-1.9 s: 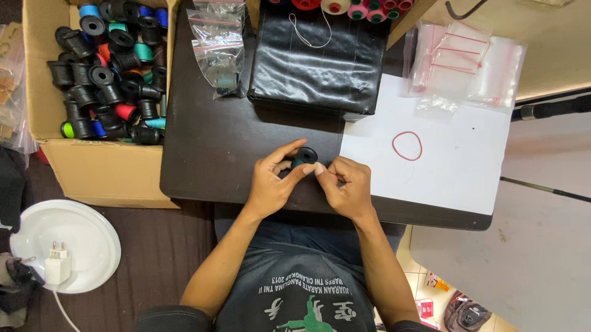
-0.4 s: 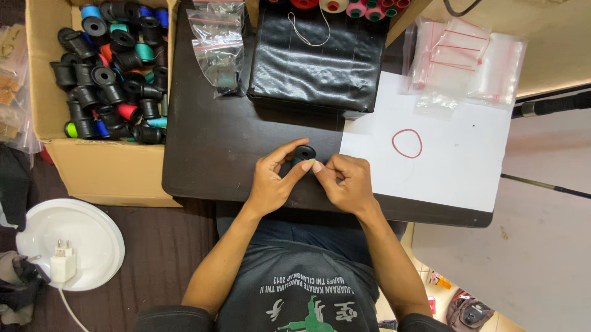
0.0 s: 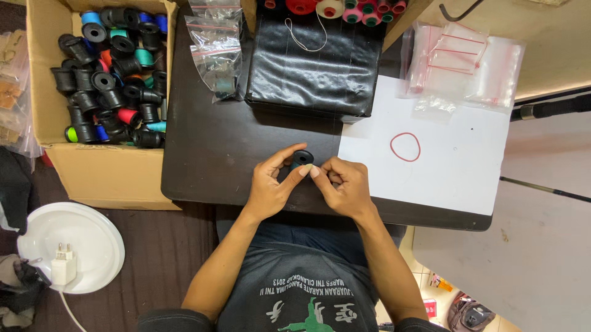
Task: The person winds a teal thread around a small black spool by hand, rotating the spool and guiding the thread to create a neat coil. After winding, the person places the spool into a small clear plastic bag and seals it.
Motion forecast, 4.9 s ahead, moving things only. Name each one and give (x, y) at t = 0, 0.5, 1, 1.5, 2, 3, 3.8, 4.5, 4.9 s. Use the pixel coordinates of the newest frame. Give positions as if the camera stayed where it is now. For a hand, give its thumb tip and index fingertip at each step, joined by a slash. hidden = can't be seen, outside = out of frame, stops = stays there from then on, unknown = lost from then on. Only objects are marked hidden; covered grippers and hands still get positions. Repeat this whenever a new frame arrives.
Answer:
small black spool with teal thread: (301, 160) (302, 163) (302, 160) (300, 158) (303, 160) (298, 161) (286, 153) (289, 154) (292, 157)
left hand: (309, 167)/(306, 144) (313, 176)/(307, 148) (312, 170)/(307, 145) (308, 165)/(306, 143) (308, 170)/(309, 147) (304, 165)/(306, 146) (295, 155)/(291, 135) (299, 158)/(292, 138) (300, 161)/(298, 141)
right hand: (313, 167)/(325, 183) (315, 170)/(316, 164) (321, 172)/(319, 169) (319, 168)/(315, 168) (315, 166)/(316, 166) (310, 183)/(298, 181) (300, 170)/(297, 150) (302, 159)/(299, 154) (304, 164)/(305, 167)

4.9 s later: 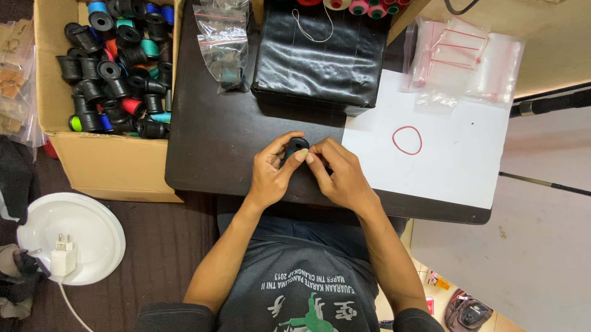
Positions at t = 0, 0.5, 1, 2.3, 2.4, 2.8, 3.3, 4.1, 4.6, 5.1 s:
small black spool with teal thread: (296, 148) (297, 151) (297, 151) (316, 169) (313, 165) (277, 147) (282, 153) (297, 157) (315, 157) (371, 137)
left hand: (304, 152)/(302, 133) (304, 153)/(305, 136) (303, 154)/(306, 138) (313, 159)/(328, 153) (305, 153)/(327, 152) (275, 142)/(284, 131) (275, 144)/(292, 137) (315, 162)/(303, 123) (306, 171)/(292, 117) (272, 143)/(261, 123)
right hand: (308, 155)/(309, 158) (306, 159)/(312, 165) (305, 159)/(315, 167) (328, 163)/(337, 187) (326, 166)/(336, 190) (320, 145)/(325, 155) (304, 153)/(318, 132) (305, 161)/(305, 137) (316, 152)/(322, 138) (358, 138)/(381, 130)

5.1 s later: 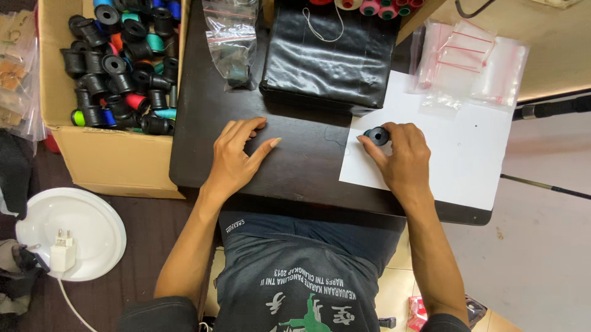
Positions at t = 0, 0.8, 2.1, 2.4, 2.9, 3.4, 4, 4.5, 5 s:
small clear zip bag with red line: hidden hidden (453, 54) (400, 66) (372, 69) (383, 66) (394, 59) (406, 61) (402, 73)
left hand: (277, 140)/(267, 120) (269, 130)/(266, 121) (266, 128)/(263, 121) (265, 127)/(263, 121) (391, 100)/(379, 34) (414, 46)/(397, 48) (428, 5)/(413, 18) (442, 39)/(423, 32) (437, 69)/(397, 69)
right hand: (363, 137)/(386, 129) (455, 63)/(492, 53) (482, 39)/(486, 33) (440, 45)/(436, 38) (404, 51)/(405, 43) (410, 43)/(417, 43) (427, 35)/(438, 49) (461, 30)/(468, 55) (437, 46)/(441, 43)

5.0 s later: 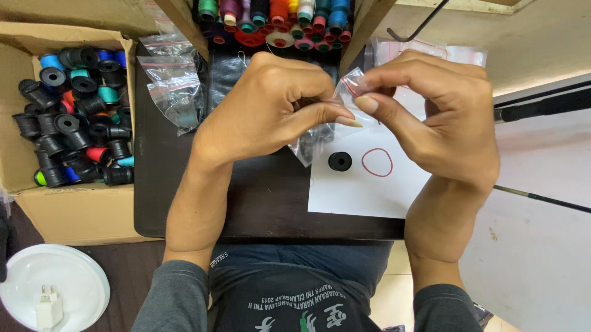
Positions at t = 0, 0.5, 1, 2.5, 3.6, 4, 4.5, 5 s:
small clear zip bag with red line: (325, 120) (326, 115) (330, 116) (322, 99) (322, 103) (330, 104) (344, 116) (336, 122)
left hand: (356, 116)/(320, 117) (347, 101)/(299, 111) (343, 103)/(308, 115) (352, 125)/(357, 65) (346, 135)/(352, 67) (342, 137)/(355, 73) (337, 151)/(341, 84) (307, 128)/(329, 94)
right hand: (357, 90)/(360, 87) (371, 84)/(375, 95) (361, 75)/(383, 102) (344, 116)/(342, 89) (401, 126)/(396, 91) (363, 134)/(362, 103) (377, 130)/(379, 95) (400, 129)/(394, 98)

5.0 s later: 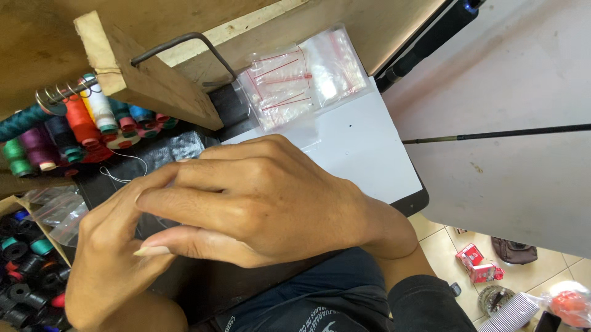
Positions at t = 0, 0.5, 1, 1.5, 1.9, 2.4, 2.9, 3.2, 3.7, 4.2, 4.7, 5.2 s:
small black spool with teal thread: (200, 244) (200, 244) (200, 244) (200, 244) (200, 244) (200, 244) (200, 244) (235, 216) hidden hidden hidden hidden
small clear zip bag with red line: (155, 224) (157, 215) (152, 213) (151, 216) (146, 212) (137, 212) (132, 217) (147, 211) (147, 196) (145, 197) (147, 180) (142, 182)
left hand: (171, 216)/(175, 175) (192, 217)/(179, 168) (188, 224)/(174, 165) (189, 227)/(173, 166) (183, 224)/(166, 166) (181, 225)/(146, 165) (178, 231)/(137, 163) (188, 231)/(145, 161) (189, 218)/(143, 145) (184, 204)/(125, 134) (179, 183)/(108, 119) (179, 191)/(128, 139)
right hand: (154, 244)/(150, 205) (157, 233)/(158, 196) (154, 229)/(161, 199) (154, 232)/(160, 199) (156, 233)/(152, 191) (175, 206)/(192, 191) (256, 207)/(252, 174) (265, 199)/(263, 183) (192, 194)/(172, 157) (155, 196)/(139, 152) (143, 200)/(128, 151) (145, 200)/(139, 180)

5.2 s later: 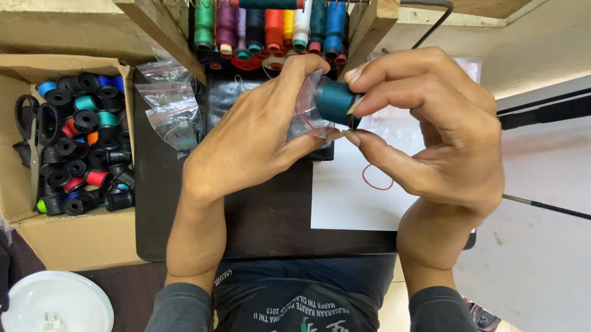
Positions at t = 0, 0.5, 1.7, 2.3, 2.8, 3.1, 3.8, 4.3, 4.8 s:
small black spool with teal thread: (335, 102) (323, 121) (309, 138) (336, 153) (342, 162) (337, 161) (322, 155) (325, 154) (331, 153)
small clear zip bag with red line: (309, 113) (313, 123) (291, 137) (316, 154) (331, 155) (331, 157) (327, 152) (329, 152) (336, 151)
left hand: (335, 136)/(325, 70) (330, 143)/(323, 91) (331, 163)/(337, 64) (348, 178)/(369, 95) (353, 168)/(353, 132) (353, 170)/(355, 148) (348, 162)/(352, 137) (351, 163)/(359, 128) (345, 184)/(362, 121)
right hand: (339, 129)/(359, 109) (336, 135)/(344, 96) (329, 135)/(333, 131) (341, 165)/(337, 150) (369, 151)/(363, 147) (366, 148)/(363, 142) (350, 159)/(361, 141) (334, 170)/(343, 160) (345, 168)/(356, 168)

